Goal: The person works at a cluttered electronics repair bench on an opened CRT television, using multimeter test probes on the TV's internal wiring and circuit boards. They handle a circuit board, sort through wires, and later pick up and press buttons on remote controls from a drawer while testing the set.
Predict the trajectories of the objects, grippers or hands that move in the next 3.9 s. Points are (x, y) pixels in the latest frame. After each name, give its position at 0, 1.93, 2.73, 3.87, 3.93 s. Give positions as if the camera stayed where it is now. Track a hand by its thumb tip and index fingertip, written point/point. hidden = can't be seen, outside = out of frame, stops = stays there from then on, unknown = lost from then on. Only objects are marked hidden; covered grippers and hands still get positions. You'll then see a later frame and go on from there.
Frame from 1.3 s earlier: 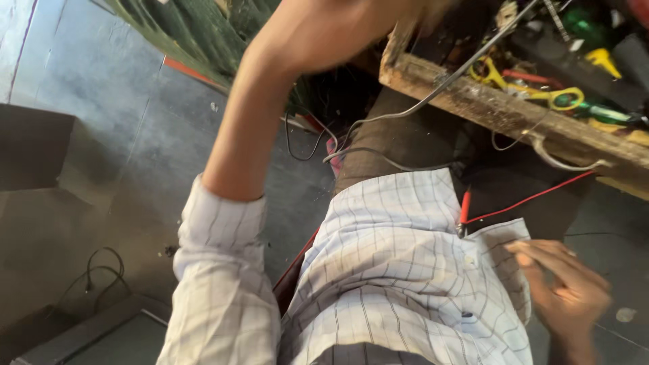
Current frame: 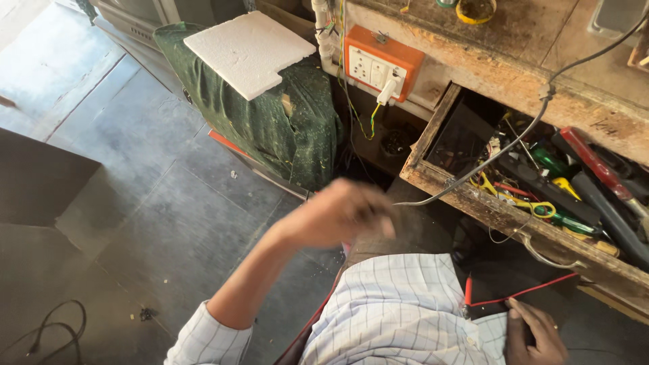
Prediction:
dark power plug with cord: (373, 213) (335, 92) (341, 85) (352, 81) (352, 81)
left hand: (376, 230)/(381, 223) (351, 86)/(341, 84) (355, 74)/(344, 68) (349, 230)/(348, 232) (353, 223)/(351, 223)

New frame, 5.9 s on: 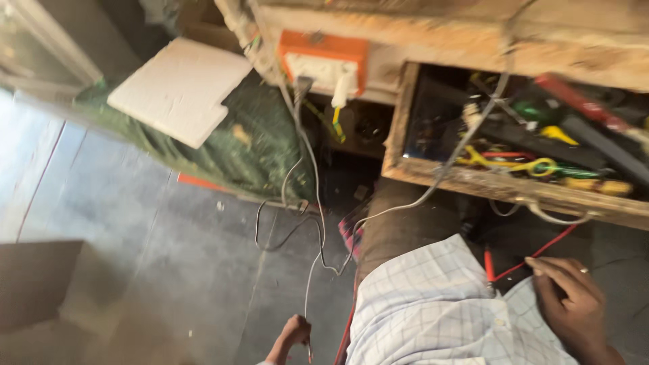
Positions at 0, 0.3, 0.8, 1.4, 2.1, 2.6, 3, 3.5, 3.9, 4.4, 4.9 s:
white AV cable with red and yellow plugs: (307, 330) (305, 310) (429, 232) (557, 297) (573, 183) (563, 185) (570, 176) (571, 170) (573, 168) (560, 172) (560, 171)
left hand: (314, 314)/(310, 320) (322, 307)/(306, 317) (446, 288)/(452, 243) (529, 313)/(556, 266) (543, 295)/(555, 274) (535, 285)/(538, 270) (524, 263)/(525, 255) (516, 255)/(513, 250) (518, 254)/(516, 239) (508, 254)/(508, 249) (512, 255)/(512, 250)
right hand: (538, 271)/(533, 262) (538, 283)/(534, 270) (452, 313)/(438, 291) outside outside outside outside outside outside outside outside

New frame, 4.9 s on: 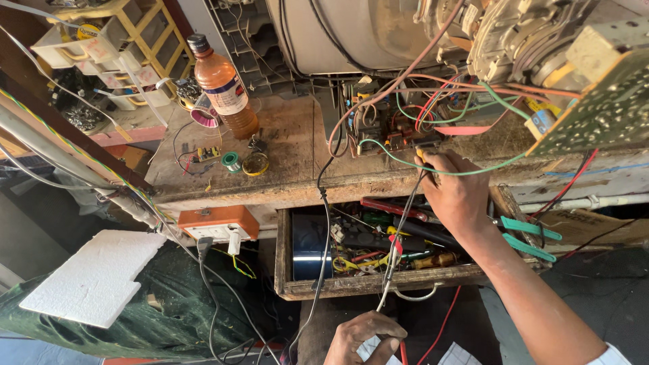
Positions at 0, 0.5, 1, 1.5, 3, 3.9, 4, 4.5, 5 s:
left hand: (399, 339)/(397, 335) (391, 329)/(389, 329) (380, 323)/(374, 311) (374, 306)/(370, 302) (394, 252)/(390, 254) stops
right hand: (418, 166)/(425, 156) (429, 166)/(432, 153) (438, 172)/(441, 162) (442, 172)/(440, 156) (438, 176)/(442, 161) (438, 174)/(446, 160) (437, 175)/(445, 160) (439, 173)/(446, 160) (442, 170)/(449, 157)

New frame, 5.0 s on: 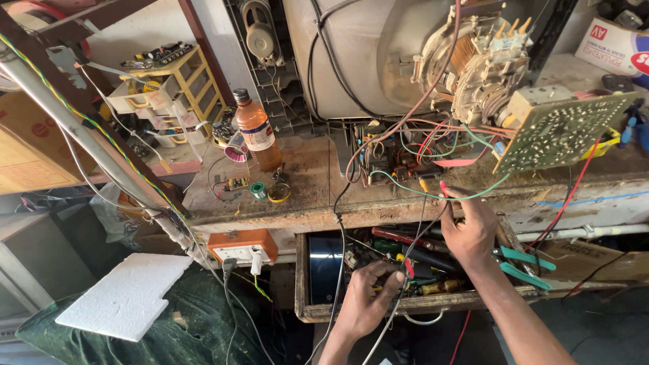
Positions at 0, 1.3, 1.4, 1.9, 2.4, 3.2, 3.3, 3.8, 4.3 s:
left hand: (405, 273)/(402, 275) (403, 274)/(403, 276) (403, 274)/(403, 276) (403, 271)/(401, 277) (404, 270)/(402, 277) (319, 145)/(313, 124) (265, 62)/(255, 39) (268, 35)/outside (270, 41)/(247, 6)
right hand: (442, 199)/(447, 188) (440, 195)/(446, 186) (440, 195)/(446, 186) (440, 196)/(444, 183) (440, 196)/(443, 182) (449, 191)/(452, 178) (454, 188)/(457, 176) (464, 190)/(464, 180) (490, 184)/(491, 182)

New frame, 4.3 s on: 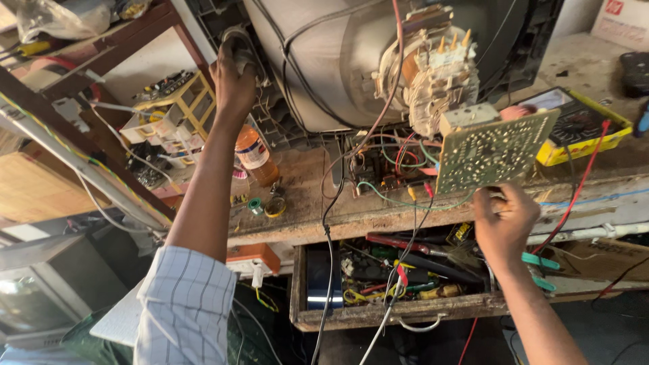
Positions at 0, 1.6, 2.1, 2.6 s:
left hand: (251, 64)/(227, 34) (308, 275)/(310, 266) (282, 289)/(284, 276) (306, 300)/(312, 289)

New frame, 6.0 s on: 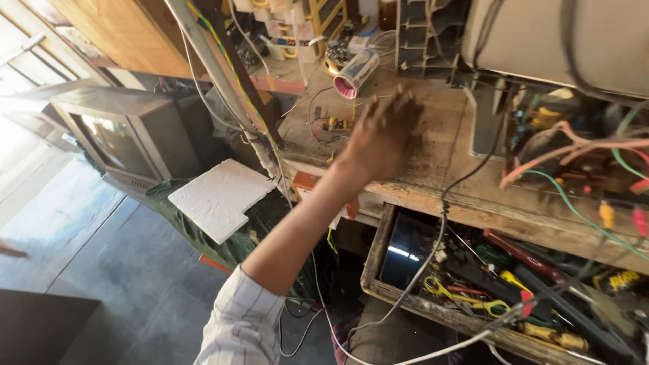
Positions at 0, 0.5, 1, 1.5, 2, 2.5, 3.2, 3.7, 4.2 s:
opened CRT television: (568, 51) (568, 51) (568, 51) (614, 1) outside (646, 4) (645, 21) (628, 25) (636, 25)
left hand: (411, 131)/(413, 100) (400, 142)/(388, 113) (421, 125)/(407, 100) (419, 87)/(408, 73) (383, 35)/(403, 35) (377, 31)/(392, 30) (367, 43)/(370, 59) (386, 60)/(377, 54) (398, 74)/(373, 71)

